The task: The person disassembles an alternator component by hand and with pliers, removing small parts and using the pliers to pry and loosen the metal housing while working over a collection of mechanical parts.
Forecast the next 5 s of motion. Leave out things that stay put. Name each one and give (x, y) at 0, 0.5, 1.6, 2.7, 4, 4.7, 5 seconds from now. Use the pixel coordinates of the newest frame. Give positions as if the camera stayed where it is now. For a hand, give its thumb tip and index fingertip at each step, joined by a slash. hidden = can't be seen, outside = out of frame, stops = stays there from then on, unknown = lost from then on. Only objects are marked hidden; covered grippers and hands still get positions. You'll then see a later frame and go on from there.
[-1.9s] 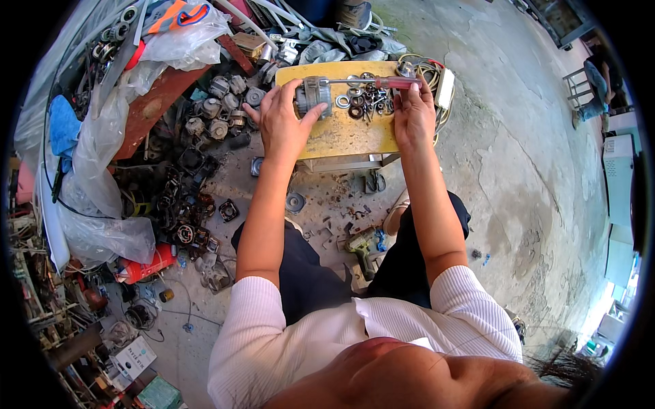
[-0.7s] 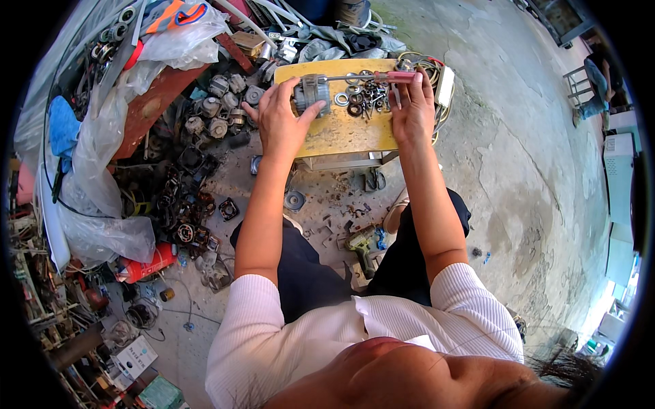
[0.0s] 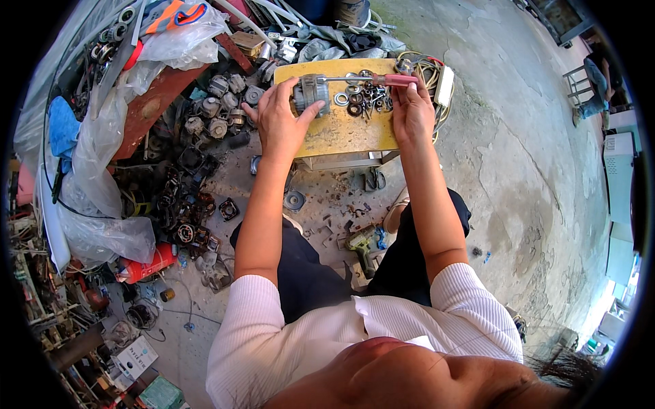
red-handled nut driver: (370, 79) (370, 78) (369, 76) (338, 116) hidden hidden hidden
left hand: (321, 107)/(295, 81) (320, 106)/(296, 80) (319, 104)/(294, 81) (322, 103)/(300, 80) (298, 78)/(291, 79) (301, 74)/(293, 72) (302, 73)/(295, 70)
right hand: (413, 77)/(414, 70) (412, 78)/(414, 70) (410, 77)/(413, 67) (341, 135)/(341, 127) (302, 105)/(323, 76) stops

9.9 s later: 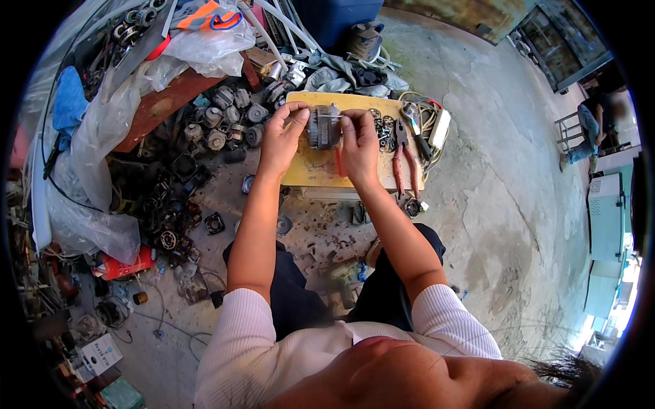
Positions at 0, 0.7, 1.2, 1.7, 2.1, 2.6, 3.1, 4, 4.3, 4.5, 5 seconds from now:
gray metal motor housing: (324, 126) (324, 126) (324, 126) (324, 126) (324, 126) (324, 126) (324, 126) (327, 126) (326, 148) stops
red-handled nut driver: (340, 158) (340, 158) (340, 158) (340, 158) (340, 158) (340, 158) (343, 153) (401, 87) (405, 96) (389, 126) (378, 129)
long thin metal bolt: (331, 116) (326, 113) (321, 115) (322, 118) (329, 119) (393, 121) hidden hidden hidden hidden hidden
left hand: (307, 111)/(309, 108) (313, 116)/(313, 110) (309, 118)/(309, 112) (311, 120)/(311, 114) (318, 121)/(316, 113) (303, 118)/(296, 109) (313, 149)/(309, 103) (325, 144)/(310, 102) (324, 147)/(311, 125) (323, 146)/(308, 131) (319, 141)/(308, 124)
right hand: (344, 118)/(344, 116) (339, 116)/(337, 116) (330, 124)/(333, 113) (329, 127)/(331, 119) (335, 125)/(337, 121) (393, 123)/(397, 120) (330, 164)/(350, 158) (424, 97)/(413, 95) (438, 100)/(425, 105) (422, 108)/(414, 116) (407, 113)/(398, 125)

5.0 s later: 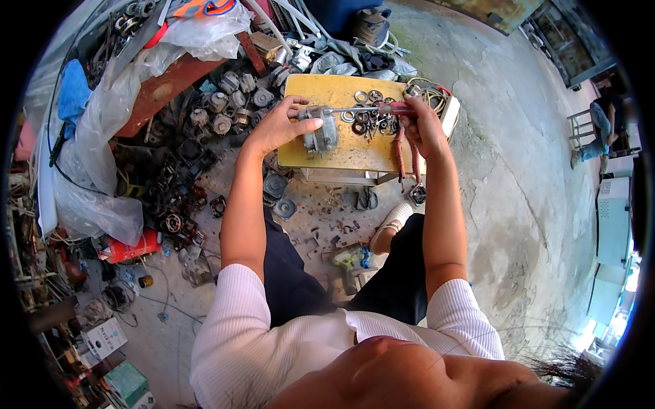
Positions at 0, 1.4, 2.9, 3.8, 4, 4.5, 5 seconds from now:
red-handled nut driver: (375, 108) (358, 107) (357, 104) (356, 106) (356, 105) (358, 105) (363, 104)
left hand: (317, 122)/(309, 106) (310, 152)/(298, 107) (304, 107)/(300, 107) (304, 100)/(299, 97) stops
right hand: (409, 95)/(400, 107) (409, 95)/(401, 105) (415, 100)/(411, 96) stops

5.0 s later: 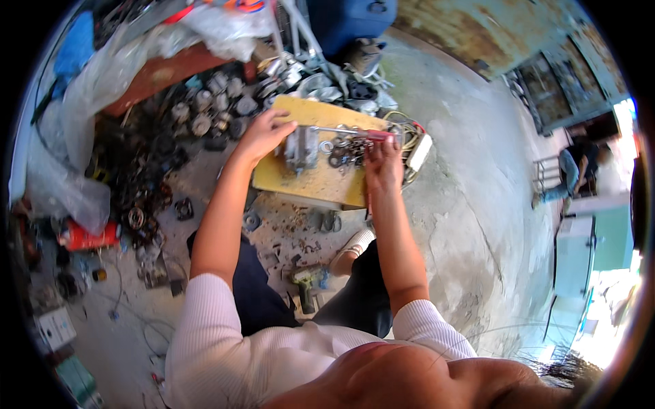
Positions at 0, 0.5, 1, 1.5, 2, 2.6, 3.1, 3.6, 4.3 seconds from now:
gray metal motor housing: (301, 147) (287, 147) (286, 146) (285, 145) (286, 146) (289, 146) (293, 146) (300, 146) (301, 147)
red-handled nut driver: (354, 132) (358, 132) (360, 130) (362, 130) (359, 130) (358, 131) (360, 130) (326, 146) (313, 185)
left hand: (294, 122)/(288, 116) (280, 120)/(276, 112) (278, 116)/(275, 112) (277, 116)/(274, 111) (277, 116)/(274, 111) (280, 118)/(278, 113) (286, 119)/(284, 116) (289, 125)/(288, 121) (291, 120)/(290, 121)
right hand: (389, 136)/(389, 132) (380, 130)/(381, 127) (380, 129)/(380, 123) (381, 128)/(380, 123) (379, 130)/(380, 123) (378, 130)/(378, 125) (386, 128)/(384, 132) (332, 155)/(344, 153) (309, 139)/(317, 126)

